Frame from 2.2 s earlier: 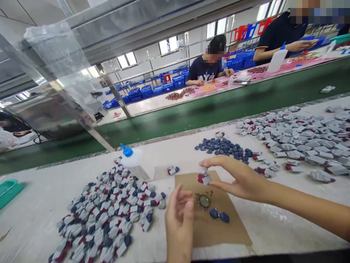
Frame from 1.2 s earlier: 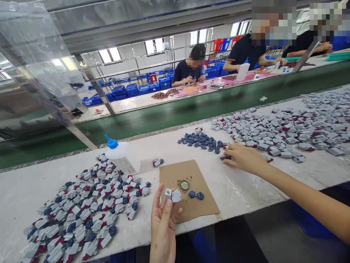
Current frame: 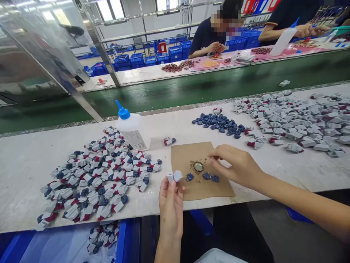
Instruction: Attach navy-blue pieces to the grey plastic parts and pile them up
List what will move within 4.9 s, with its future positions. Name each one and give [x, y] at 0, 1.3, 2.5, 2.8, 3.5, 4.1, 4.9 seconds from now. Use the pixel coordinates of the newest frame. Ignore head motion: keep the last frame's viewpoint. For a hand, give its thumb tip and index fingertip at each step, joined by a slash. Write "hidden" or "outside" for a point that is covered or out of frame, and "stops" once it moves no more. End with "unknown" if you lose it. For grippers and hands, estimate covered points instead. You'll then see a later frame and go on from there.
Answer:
grey and maroon plastic part: [175, 177] [172, 180] [176, 175] [175, 178] [184, 183] [184, 181] hidden
navy-blue plastic piece: [190, 177] [206, 172] [200, 163] [197, 166] [194, 174] [192, 179] hidden
grey and maroon plastic part: [284, 83] [284, 83] [284, 83] [284, 83] [284, 83] [284, 83] [214, 90]
left hand: [173, 180]/[173, 175] [175, 181]/[172, 179] [179, 178]/[173, 173] [181, 180]/[176, 177] [192, 184]/[185, 181] [190, 185]/[184, 184] unknown
right hand: [212, 163]/[207, 163] [208, 176]/[206, 176] [206, 163]/[199, 161] [204, 166]/[198, 166] [201, 174]/[193, 172] [194, 175]/[191, 180] [211, 92]/[213, 91]

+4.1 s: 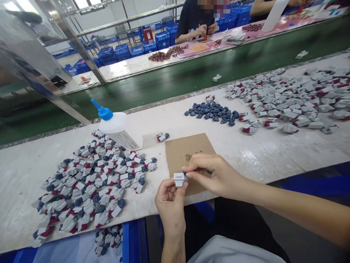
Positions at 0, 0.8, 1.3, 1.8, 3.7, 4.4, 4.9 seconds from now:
grey and maroon plastic part: [217, 77] [204, 77] [203, 85] [236, 86] [200, 233] [162, 200] [170, 211]
right hand: [188, 173]/[185, 178] [201, 80]/[202, 79] [199, 96]/[191, 93] [224, 100]/[215, 94] unknown

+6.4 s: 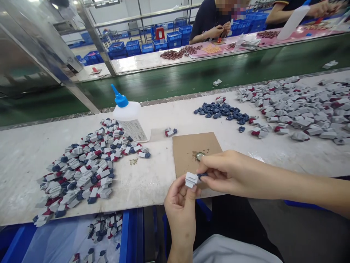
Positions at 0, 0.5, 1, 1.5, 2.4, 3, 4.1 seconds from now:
navy-blue plastic piece: [202, 176] [196, 181] hidden hidden hidden hidden hidden
grey and maroon plastic part: [217, 83] [217, 83] [202, 81] [198, 91] [169, 156] [165, 165] [178, 165]
navy-blue plastic piece: hidden hidden hidden hidden [216, 124] [201, 156] [199, 155]
right hand: [204, 181]/[204, 183] [194, 188]/[194, 187] [198, 84]/[199, 80] [196, 104]/[192, 93] [216, 125]/[209, 126] [207, 155]/[200, 157] [204, 154]/[197, 155]

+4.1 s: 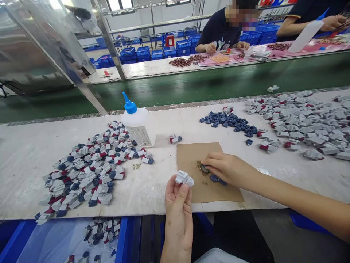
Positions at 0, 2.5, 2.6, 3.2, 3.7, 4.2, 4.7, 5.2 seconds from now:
grey and maroon plastic part: [273, 88] [234, 99] [243, 115] [233, 189] [188, 202] [176, 205] [187, 204] [203, 218]
navy-blue plastic piece: hidden hidden hidden [225, 116] [211, 166] [207, 164] [205, 169] [210, 192]
left hand: [186, 183]/[176, 175] [204, 140]/[192, 135] [210, 141]/[198, 136] [210, 180]/[200, 176] [186, 192]/[178, 189] [180, 193]/[175, 192] [190, 195]/[182, 191] [204, 205]/[194, 201]
right hand: [209, 165]/[202, 165] [224, 117]/[217, 108] [226, 135]/[215, 124] [225, 120]/[225, 122] [210, 167]/[209, 166] [208, 166]/[204, 164] [212, 169]/[202, 168] [214, 195]/[206, 188]

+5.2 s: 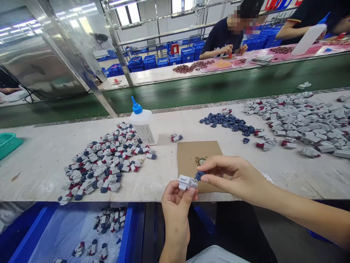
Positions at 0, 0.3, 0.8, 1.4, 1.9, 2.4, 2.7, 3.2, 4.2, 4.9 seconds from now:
grey and maroon plastic part: [187, 183] [188, 183] [192, 187] [190, 180] [205, 184] [208, 186] [202, 184] [213, 183] [202, 174] [197, 177]
navy-blue plastic piece: [200, 175] [199, 177] [200, 183] [202, 180] [215, 186] [221, 187] [214, 183] [212, 182] [209, 180] [202, 182]
left hand: [195, 185]/[188, 184] [196, 185]/[188, 185] [199, 188]/[192, 187] [196, 184]/[193, 183] [211, 188]/[204, 182] [221, 192]/[214, 189] [210, 184]/[213, 187] [207, 179]/[218, 174] [194, 163]/[207, 171] [186, 168]/[201, 171]
right hand: [202, 176]/[198, 173] [202, 178]/[197, 175] [202, 186]/[201, 186] [198, 156]/[191, 166] [193, 140]/[188, 175] [212, 139]/[199, 171] [204, 132]/[194, 160] [213, 148]/[197, 184] [203, 140]/[185, 162] [209, 145]/[185, 166]

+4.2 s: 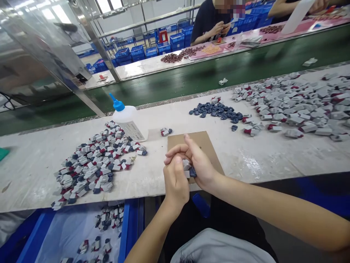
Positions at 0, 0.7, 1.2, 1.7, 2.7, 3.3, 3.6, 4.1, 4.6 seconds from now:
grey and maroon plastic part: [223, 81] [223, 81] [223, 81] [198, 79] [158, 169] [156, 169] [153, 171] [149, 172] [150, 174]
navy-blue plastic piece: hidden hidden hidden hidden hidden [235, 124] [224, 129] [200, 144] [197, 151]
left hand: [178, 157]/[192, 163] [173, 162]/[188, 163] [140, 163]/[139, 157] unknown
right hand: [184, 133]/[169, 157] [192, 138]/[171, 160] [233, 101]/[223, 107] [193, 87]/[195, 85] [223, 124]/[222, 117] [235, 126]/[234, 124] [223, 129]/[222, 128] [200, 147]/[198, 147] [198, 153]/[193, 154]

